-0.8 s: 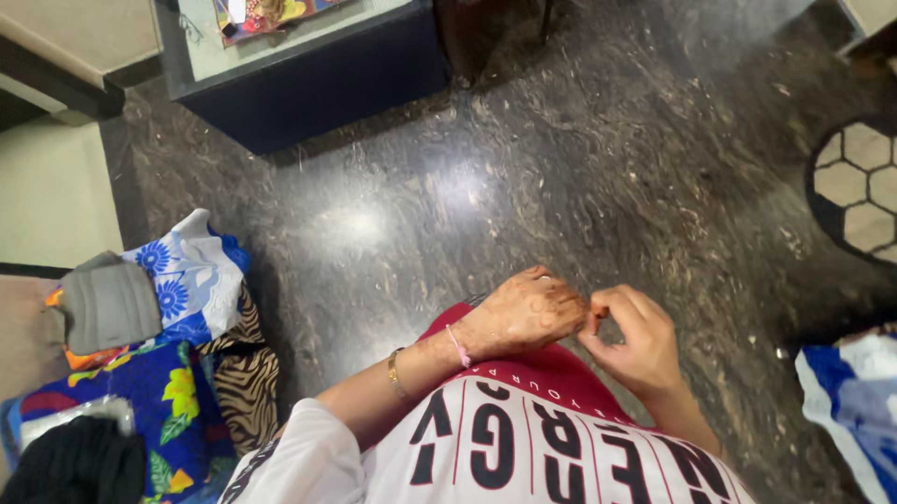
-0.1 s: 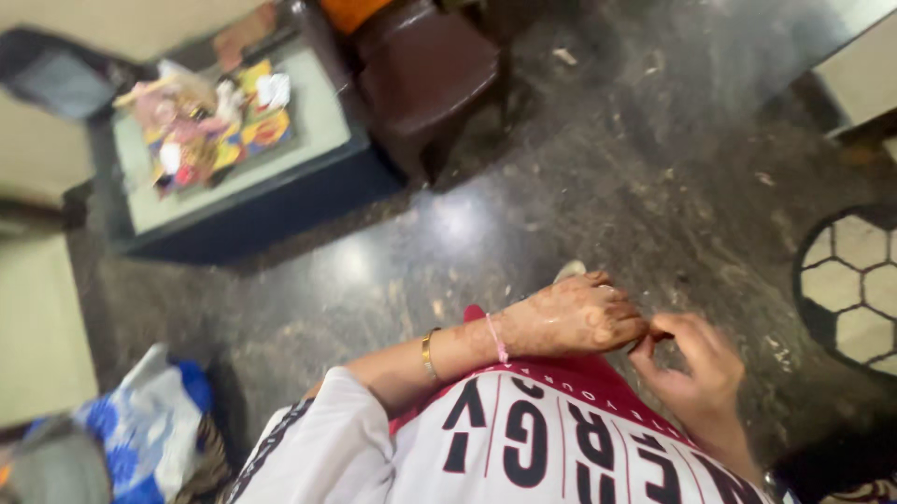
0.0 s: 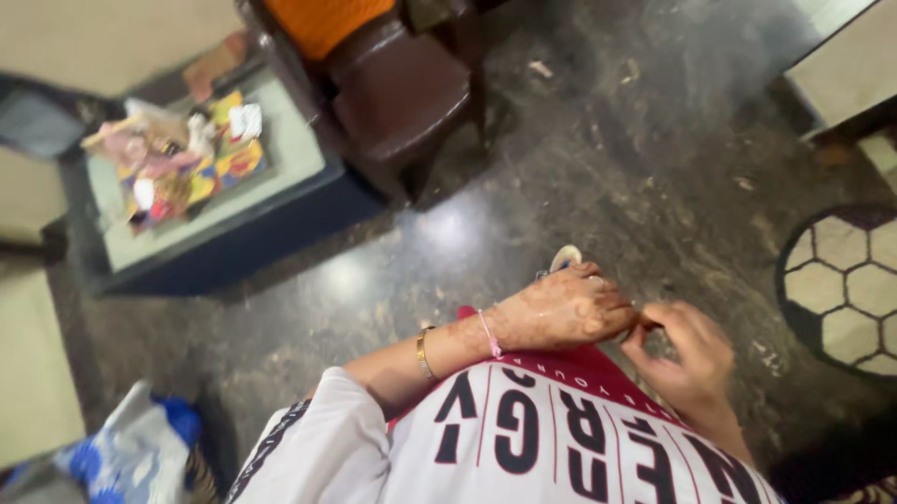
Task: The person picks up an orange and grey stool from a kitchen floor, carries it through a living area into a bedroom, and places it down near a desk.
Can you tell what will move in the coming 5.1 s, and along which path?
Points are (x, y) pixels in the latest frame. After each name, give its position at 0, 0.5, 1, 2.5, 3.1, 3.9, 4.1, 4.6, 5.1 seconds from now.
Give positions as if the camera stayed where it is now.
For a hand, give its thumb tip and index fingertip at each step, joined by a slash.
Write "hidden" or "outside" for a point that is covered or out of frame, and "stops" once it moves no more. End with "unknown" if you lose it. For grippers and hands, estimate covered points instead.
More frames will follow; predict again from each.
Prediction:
left hand: (611, 331)/(628, 321) (780, 33)/(791, 14) outside outside outside outside outside outside outside
right hand: (635, 328)/(648, 311) (806, 14)/outside outside outside outside outside outside outside outside

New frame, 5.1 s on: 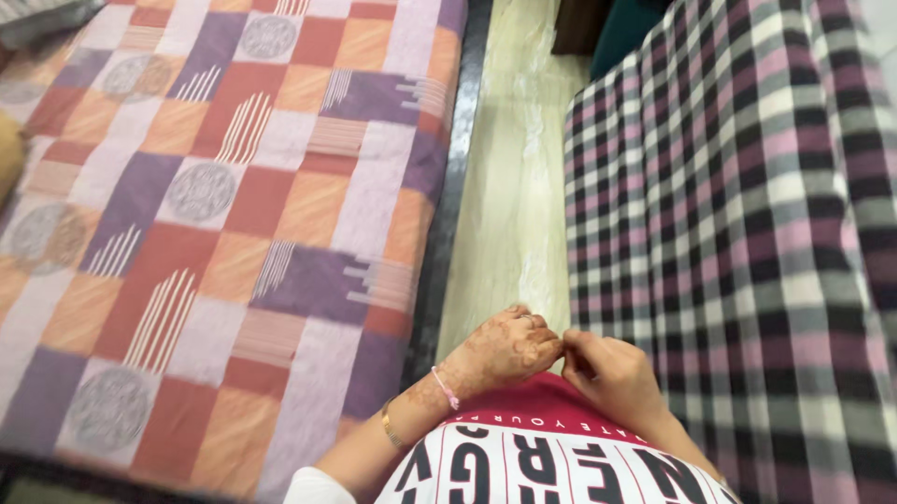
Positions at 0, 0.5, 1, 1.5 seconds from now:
left hand: (553, 358)/(545, 359) (562, 103)/(562, 98) outside outside
right hand: (568, 361)/(569, 341) (574, 104)/(569, 84) outside outside

